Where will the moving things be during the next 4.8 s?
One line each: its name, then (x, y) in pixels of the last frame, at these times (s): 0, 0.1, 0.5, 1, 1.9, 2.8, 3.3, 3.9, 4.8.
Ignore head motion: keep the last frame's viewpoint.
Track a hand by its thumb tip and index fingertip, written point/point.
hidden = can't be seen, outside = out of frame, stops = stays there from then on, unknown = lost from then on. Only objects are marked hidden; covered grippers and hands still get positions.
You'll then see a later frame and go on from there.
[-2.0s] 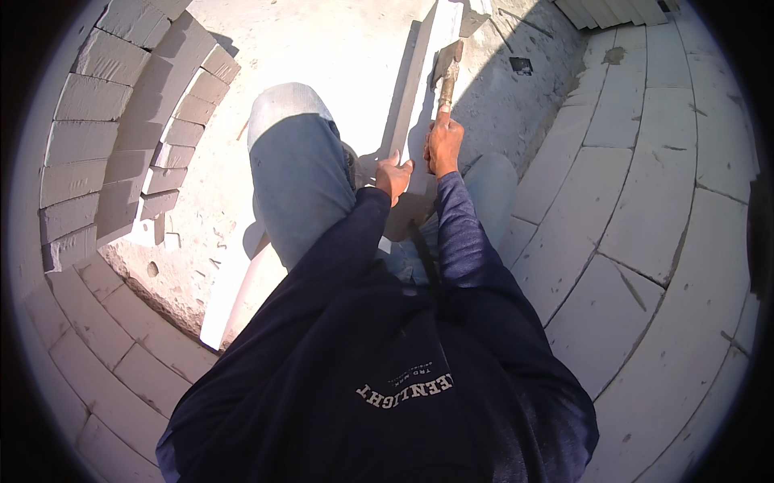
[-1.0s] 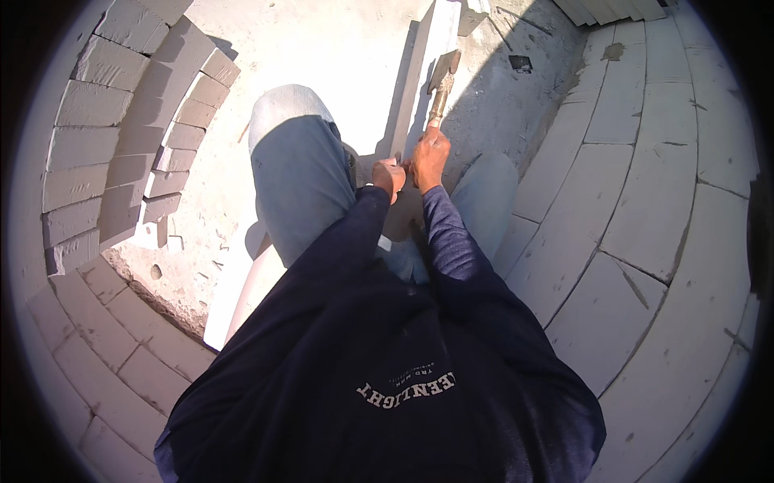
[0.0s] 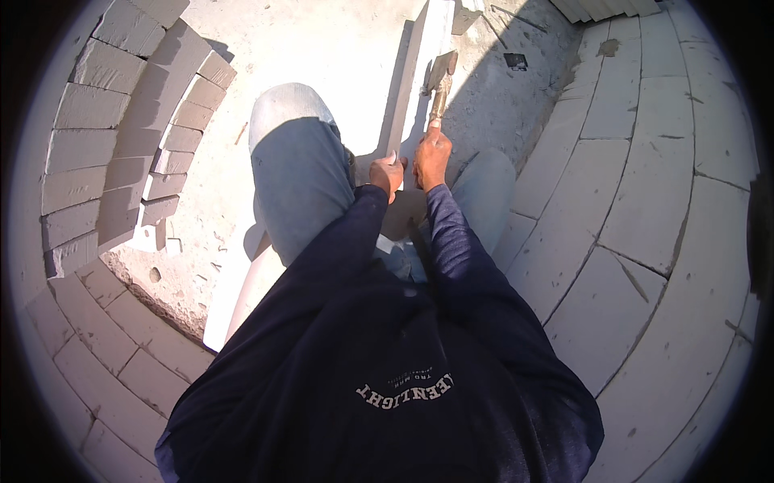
hatchet with wooden handle: (441, 89) (444, 85) (447, 93) (443, 89) (447, 85) (470, 76) (464, 81) stops
left hand: (403, 158)/(399, 160) (400, 157)/(397, 158) (402, 155)/(399, 157) (402, 156)/(401, 157) (405, 162)/(398, 162) (400, 161)/(399, 163) (403, 177)/(400, 162) (407, 164)/(397, 161) (403, 157)/(394, 154)
right hand: (439, 119)/(425, 138) (442, 113)/(425, 138) (440, 122)/(428, 141) (439, 121)/(429, 140) (435, 128)/(425, 144) (452, 119)/(432, 136) (438, 130)/(424, 144) (443, 128)/(424, 142) (459, 117)/(438, 138)

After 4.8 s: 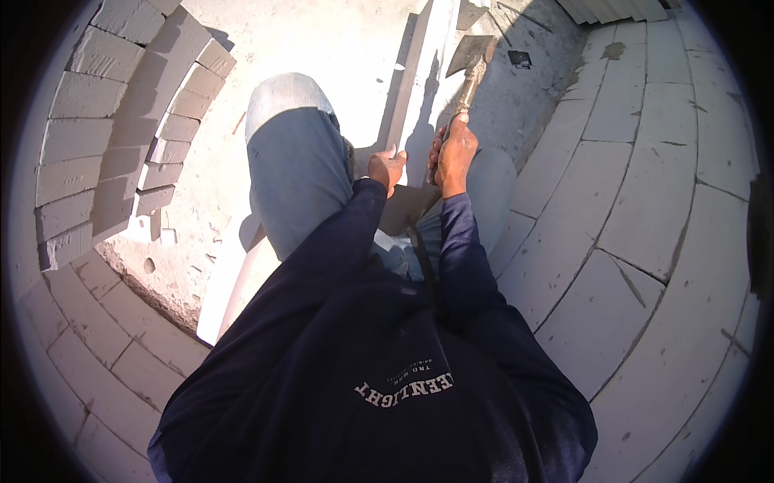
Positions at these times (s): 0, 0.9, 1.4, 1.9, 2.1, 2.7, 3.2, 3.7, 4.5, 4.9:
hatchet with wooden handle: (473, 76) (450, 83) (449, 84) (450, 93) (483, 77) (479, 80) (469, 78) (474, 76) (449, 91) (443, 98)
right hand: (465, 113)/(443, 133) (446, 121)/(432, 142) (448, 124)/(433, 144) (444, 130)/(433, 150) (462, 123)/(442, 141) (454, 127)/(435, 143) (444, 127)/(429, 141) (446, 125)/(428, 142) (443, 125)/(425, 147) (435, 132)/(418, 151)

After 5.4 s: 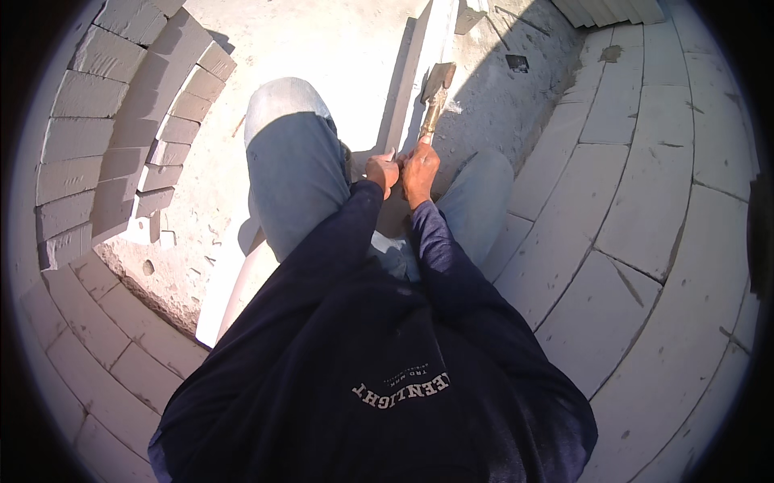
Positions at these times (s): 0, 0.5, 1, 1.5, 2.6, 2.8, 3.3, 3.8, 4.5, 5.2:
hatchet with wooden handle: (437, 100) (433, 100) (445, 102) (445, 108) (442, 108) (450, 112) (457, 86) (452, 87) (451, 87) (447, 79)
long white grooved concrete block: (414, 89) (412, 88) (420, 89) (416, 89) (410, 87) (421, 90) (427, 71) (422, 66) stops
left hand: (400, 153)/(400, 156) (402, 156)/(399, 156) (404, 154)/(399, 155) (399, 155)/(388, 150) (376, 163)/(394, 166) (390, 156)/(406, 162) (403, 141)/(379, 140) (408, 152)/(390, 142) (403, 148)/(385, 141) (401, 143)/(394, 147)
right hand: (427, 135)/(413, 153) (427, 133)/(416, 150) (439, 134)/(424, 158) (440, 136)/(423, 159) (436, 143)/(418, 160) (440, 143)/(426, 159) (446, 114)/(433, 134) (447, 111)/(429, 132) (450, 113)/(433, 132) (438, 106)/(431, 130)

